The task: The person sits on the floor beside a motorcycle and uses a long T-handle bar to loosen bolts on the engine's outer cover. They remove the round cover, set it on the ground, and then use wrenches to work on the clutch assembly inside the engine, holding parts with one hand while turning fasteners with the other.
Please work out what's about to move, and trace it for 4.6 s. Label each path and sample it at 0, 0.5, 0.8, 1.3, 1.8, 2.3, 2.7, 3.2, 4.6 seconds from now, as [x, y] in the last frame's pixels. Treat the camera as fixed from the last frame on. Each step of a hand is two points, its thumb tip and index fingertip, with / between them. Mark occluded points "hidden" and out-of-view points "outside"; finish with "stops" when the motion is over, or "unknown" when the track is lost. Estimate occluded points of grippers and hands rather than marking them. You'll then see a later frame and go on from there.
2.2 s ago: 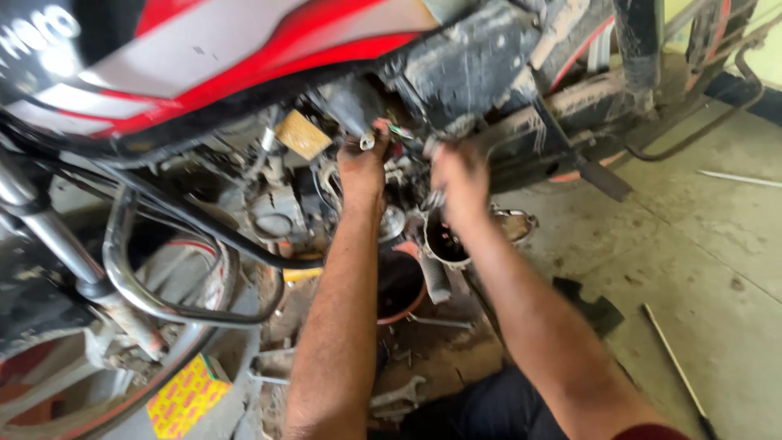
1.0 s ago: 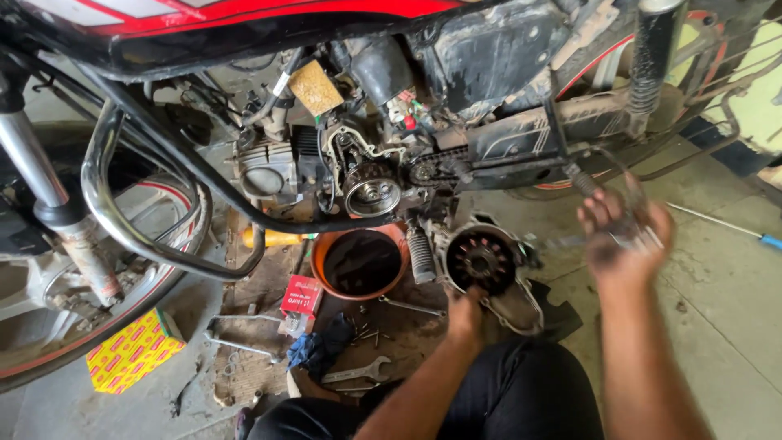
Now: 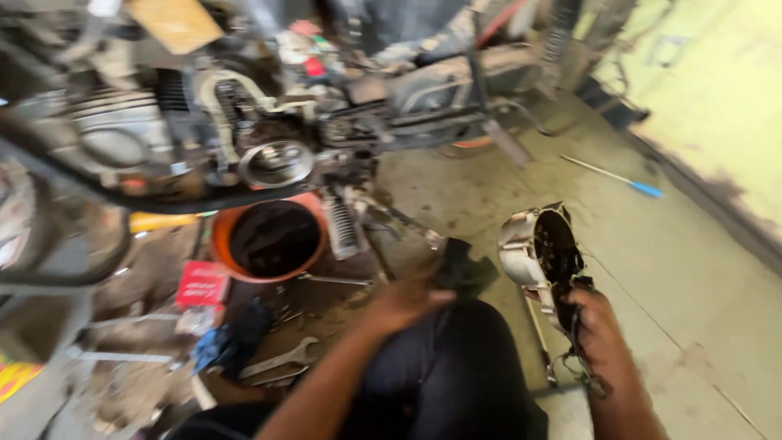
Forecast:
round engine cover with stator coils: [544, 251] [538, 263] [501, 241] [483, 233] stops
long silver ring spanner: [122, 357] [122, 357] [122, 357] [122, 357] [122, 357] [122, 357] [122, 357] [122, 351] [305, 306]
left hand: [435, 304]/[422, 269] [259, 307]/[253, 305] [267, 310]/[257, 307] [274, 304]/[263, 300] [196, 292]/[197, 290] [281, 288]/[279, 285] [219, 305]/[217, 309] [178, 346]/[170, 356] [249, 293]/[243, 293]
right hand: [590, 309]/[565, 300] [566, 291]/[554, 287] [535, 262]/[525, 255] [521, 232]/[530, 226] [372, 281]/[366, 280] [339, 319]/[341, 315] [334, 313]/[337, 306] [329, 310]/[328, 303] [327, 289]/[328, 294]

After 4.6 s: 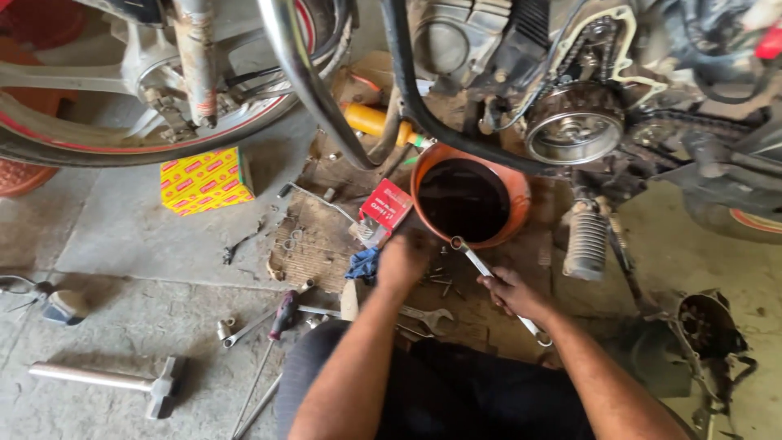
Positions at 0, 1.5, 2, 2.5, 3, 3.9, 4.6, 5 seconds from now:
long silver ring spanner: [501, 291] [531, 308] [555, 314] [562, 317] [696, 381] stops
black cable with end connector: [541, 77] [541, 77] [541, 77] [548, 85] [550, 106] [525, 106] [544, 141] hidden
left hand: [429, 239]/[421, 235] [440, 123]/[457, 146] [469, 130]/[450, 134] [463, 129]/[449, 133] [475, 147]/[451, 140] [473, 153]/[474, 151] [488, 204]/[492, 200] [460, 102]/[459, 99]
right hand: [485, 279]/[479, 283] [477, 310]/[475, 316] [482, 312]/[481, 320] [482, 313]/[481, 323] [457, 266]/[456, 272] [471, 148]/[466, 142] [481, 169]/[474, 169] [487, 178]/[461, 166]

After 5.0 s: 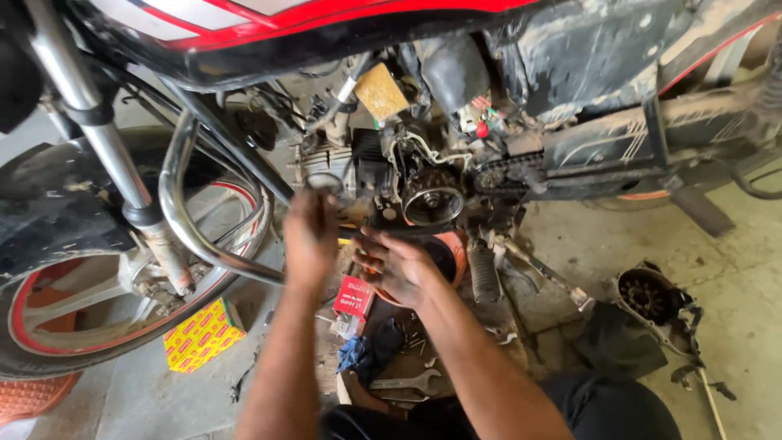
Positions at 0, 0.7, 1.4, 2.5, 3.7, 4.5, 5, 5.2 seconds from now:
long silver ring spanner: [499, 339] [499, 339] [444, 337] [450, 325] [396, 307] [412, 278] [467, 174] [431, 172]
left hand: [331, 198]/[332, 195] [308, 168]/[307, 159] [339, 193]/[311, 161] [402, 300]/[395, 294] [386, 280]/[396, 270] [403, 279]/[402, 265] [427, 203]/[424, 190] [427, 203]/[424, 191]
right hand: [386, 231]/[366, 230] [433, 325]/[423, 312] [448, 343]/[447, 332] [474, 340]/[472, 334] [437, 325]/[426, 332] [502, 305]/[494, 290] [506, 150]/[512, 145] [458, 145]/[467, 138]

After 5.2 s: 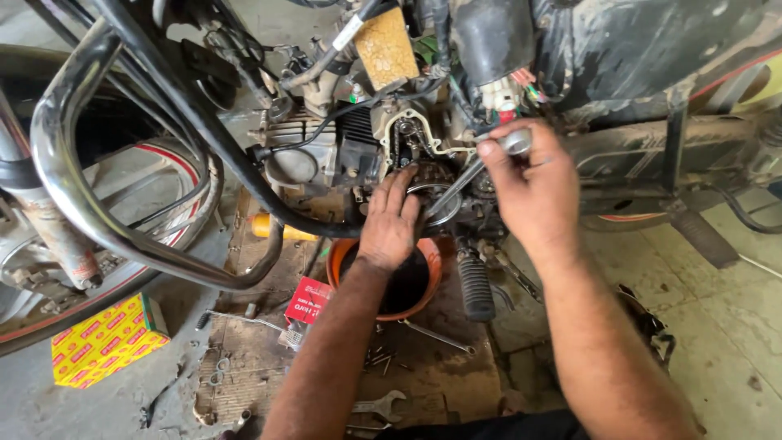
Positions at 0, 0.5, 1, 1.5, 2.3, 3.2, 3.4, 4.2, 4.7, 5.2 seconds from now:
long silver ring spanner: [470, 175] [424, 177] [409, 187] [396, 194] [378, 203] [433, 161] [448, 149] [441, 121] [429, 125] [441, 125]
left hand: [415, 212]/[413, 198] [420, 209]/[403, 170] [435, 209]/[411, 174] [427, 229]/[406, 210] [391, 228]/[362, 217] [437, 209]/[399, 181] [439, 208]/[396, 182] [438, 206]/[395, 179] [414, 327]/[393, 298] [412, 362]/[398, 328]
right hand: [481, 146]/[493, 139] [405, 138]/[411, 119] [313, 162]/[322, 159] [284, 177]/[305, 172] [268, 221]/[297, 207] [425, 106]/[415, 142] [469, 98]/[444, 137] [439, 104]/[426, 141] [430, 115]/[425, 149] [439, 130]/[424, 147]

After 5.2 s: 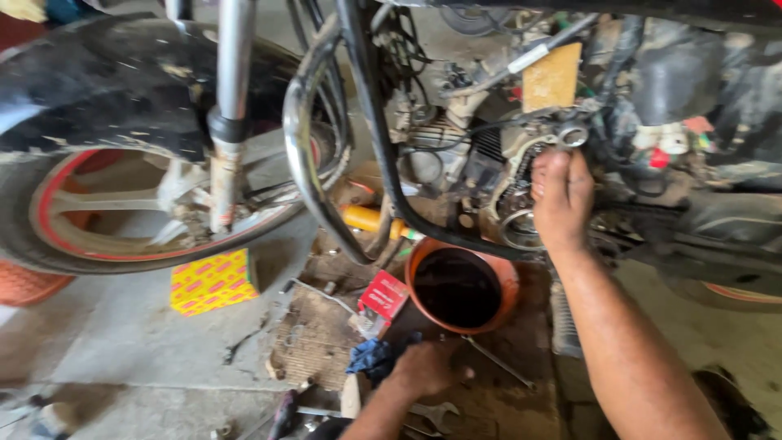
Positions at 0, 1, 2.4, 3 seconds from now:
long silver ring spanner: [566, 153] [544, 173] [522, 166] [540, 157]
right hand: [564, 156]/[541, 170] [524, 192]/[551, 167] [508, 207]/[547, 166] [520, 201]/[559, 165]

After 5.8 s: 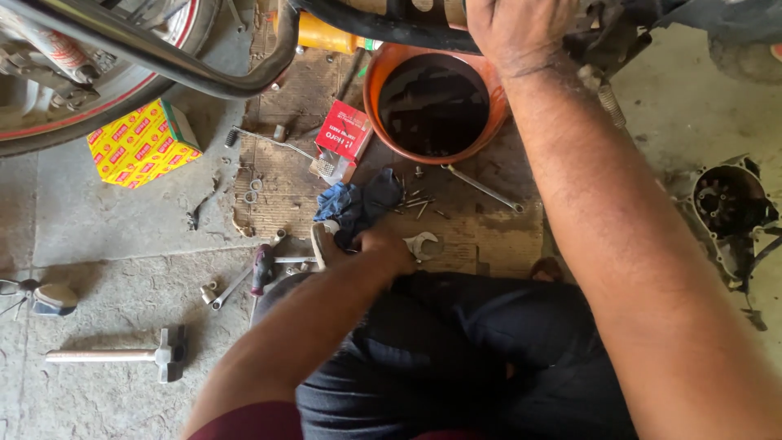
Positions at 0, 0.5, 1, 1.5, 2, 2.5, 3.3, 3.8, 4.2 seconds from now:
shiny metal socket: hidden [404, 225] outside [428, 2] [431, 8] [444, 11] [425, 17] [432, 18] [432, 16]
left hand: [418, 270]/[394, 253] [420, 196]/[420, 217] [424, 16]/outside [431, 29]/outside [431, 25]/[415, 1] [468, 29]/outside [437, 26]/outside [443, 29]/[424, 9] [441, 32]/[424, 4]

